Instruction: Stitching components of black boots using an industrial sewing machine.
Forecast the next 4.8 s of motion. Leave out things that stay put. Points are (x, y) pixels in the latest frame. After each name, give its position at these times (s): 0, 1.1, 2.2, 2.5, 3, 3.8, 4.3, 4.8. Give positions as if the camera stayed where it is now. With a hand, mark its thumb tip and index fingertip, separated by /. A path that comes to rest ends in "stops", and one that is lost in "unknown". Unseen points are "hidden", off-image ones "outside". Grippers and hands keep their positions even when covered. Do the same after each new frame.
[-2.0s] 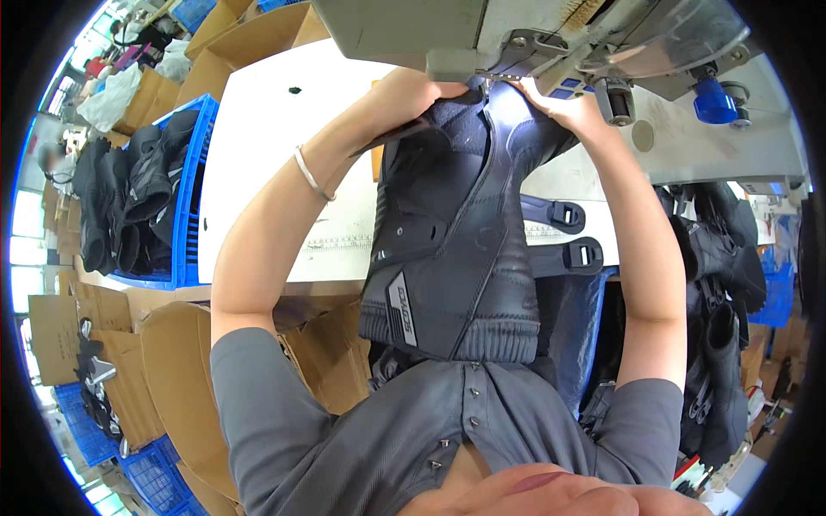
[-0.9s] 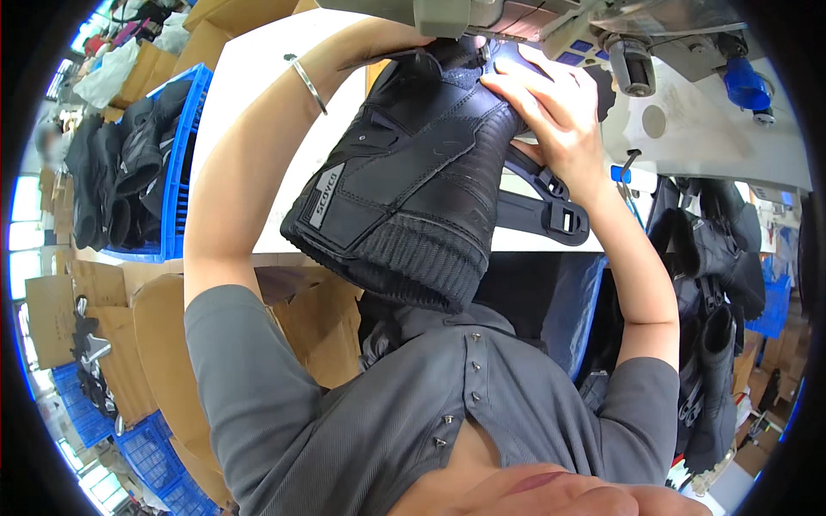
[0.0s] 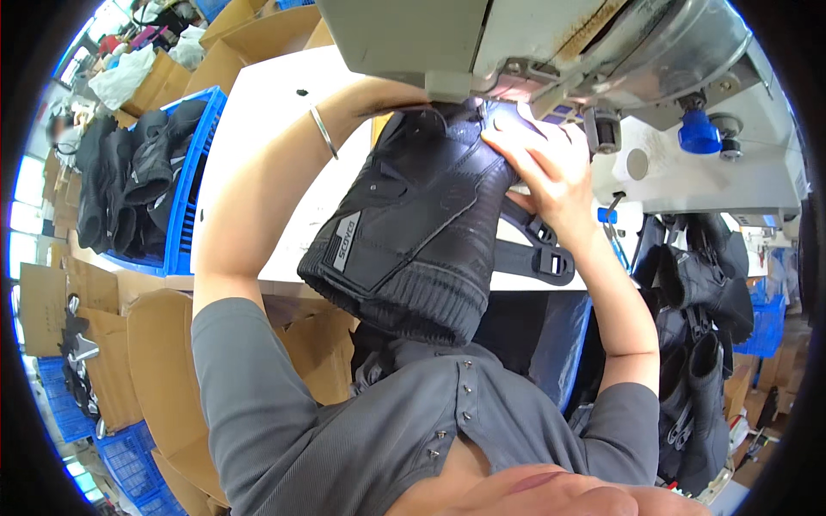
black boot upper with buckle straps: (426, 213) (435, 217) (455, 231) (452, 232) (441, 231) (429, 227) stops
left hand: (468, 73)/(476, 70) (463, 106)/(480, 84) (477, 163)/(465, 120) (471, 162)/(466, 110) (483, 146)/(473, 109) (469, 118)/(470, 98) (475, 123)/(473, 92) (468, 115)/(467, 78)
right hand: (504, 191)/(488, 138) (529, 117)/(529, 89) (526, 120)/(518, 85) (528, 106)/(520, 78) (539, 115)/(544, 102) (513, 194)/(485, 140) (513, 184)/(493, 142) (511, 174)/(497, 140)

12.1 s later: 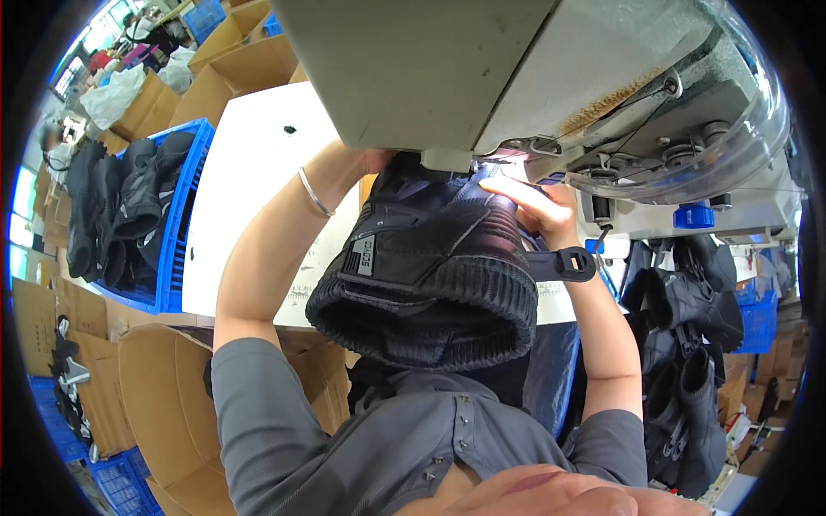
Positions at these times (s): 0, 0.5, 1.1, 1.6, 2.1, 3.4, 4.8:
black boot upper with buckle straps: (436, 248) (447, 253) (524, 228) (531, 210) stops
right hand: (502, 198)/(497, 174) (523, 185)/(520, 168) (554, 274)/(569, 234) (716, 287)/(721, 260) (790, 206)/(786, 197) (790, 221)/(783, 208) (797, 218)/(788, 201)

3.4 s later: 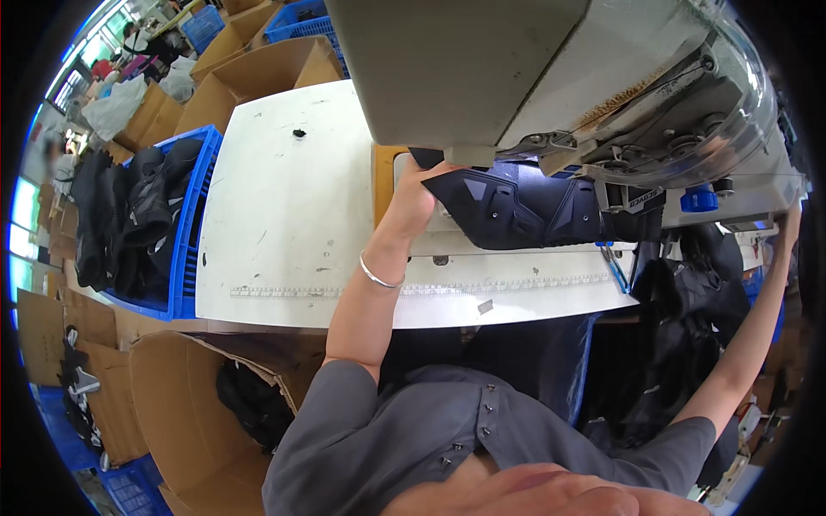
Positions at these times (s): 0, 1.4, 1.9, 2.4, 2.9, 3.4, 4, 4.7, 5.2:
right hand: (793, 208)/(785, 195) (799, 204)/(790, 188) (789, 180)/(778, 174) (795, 207)/(788, 199) (796, 202)/(788, 193) (792, 194)/(785, 184) (791, 191)/(784, 183) (789, 196)/(788, 186) (785, 233)/(781, 224)

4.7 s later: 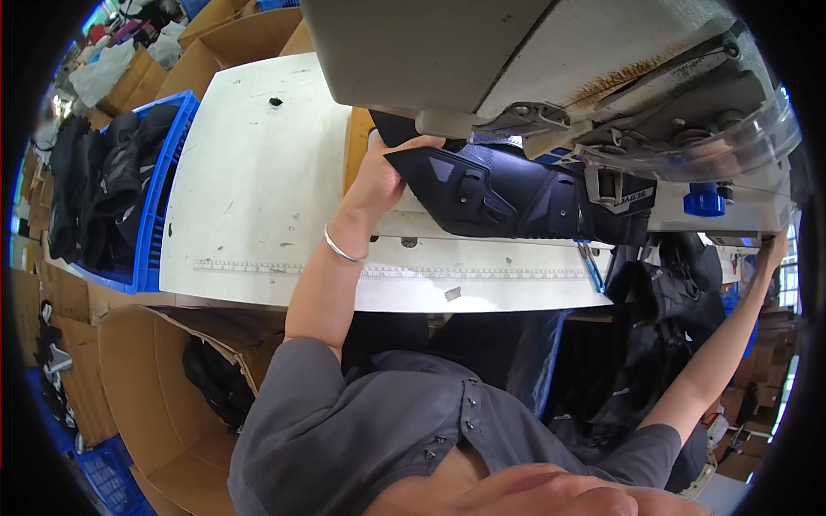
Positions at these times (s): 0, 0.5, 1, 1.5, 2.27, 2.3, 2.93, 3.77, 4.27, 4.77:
black boot upper with buckle straps: (512, 190) (513, 190) (515, 190) (517, 192) (448, 160) (456, 157) (476, 163) (450, 169) (473, 163) (467, 164)
left hand: (428, 139)/(436, 129) (432, 143)/(444, 132) (436, 136)/(440, 121) (434, 138)/(442, 122) (440, 268)/(466, 238) (430, 250)/(459, 218) (437, 216)/(479, 178) (439, 215)/(456, 173) (429, 212)/(475, 170) (433, 211)/(470, 171)
right hand: (779, 221)/(779, 211) (772, 256)/(768, 246) (587, 231)/(619, 212) (591, 228)/(624, 210) (594, 139)/(598, 123) (592, 141)/(596, 125) (585, 162)/(583, 151) (784, 246)/(781, 236) (782, 255)/(778, 245) (761, 228)/(756, 216)

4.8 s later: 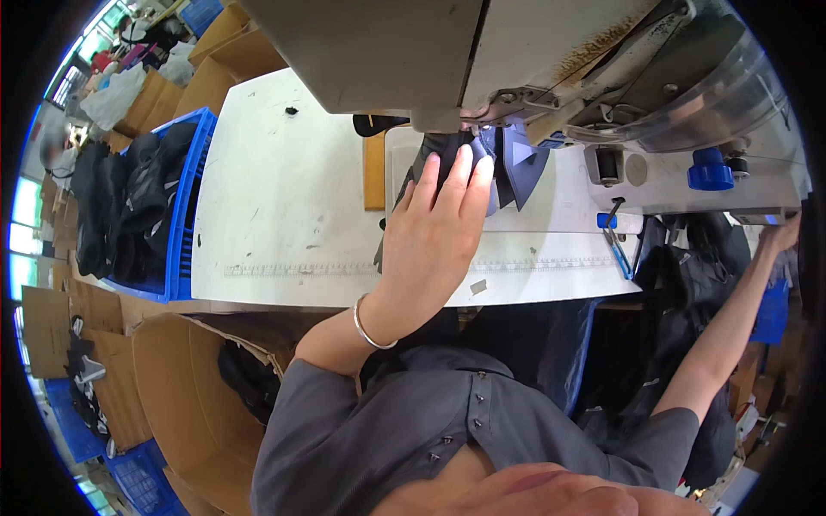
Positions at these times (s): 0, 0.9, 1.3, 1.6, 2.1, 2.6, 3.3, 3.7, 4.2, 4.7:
left hand: (453, 206)/(486, 165) (445, 202)/(487, 162) (446, 197)/(487, 160) (465, 196)/(484, 158) (449, 196)/(487, 157) (469, 195)/(485, 156) (463, 193)/(487, 159) (464, 198)/(487, 158) (469, 198)/(488, 159) (462, 195)/(481, 160)

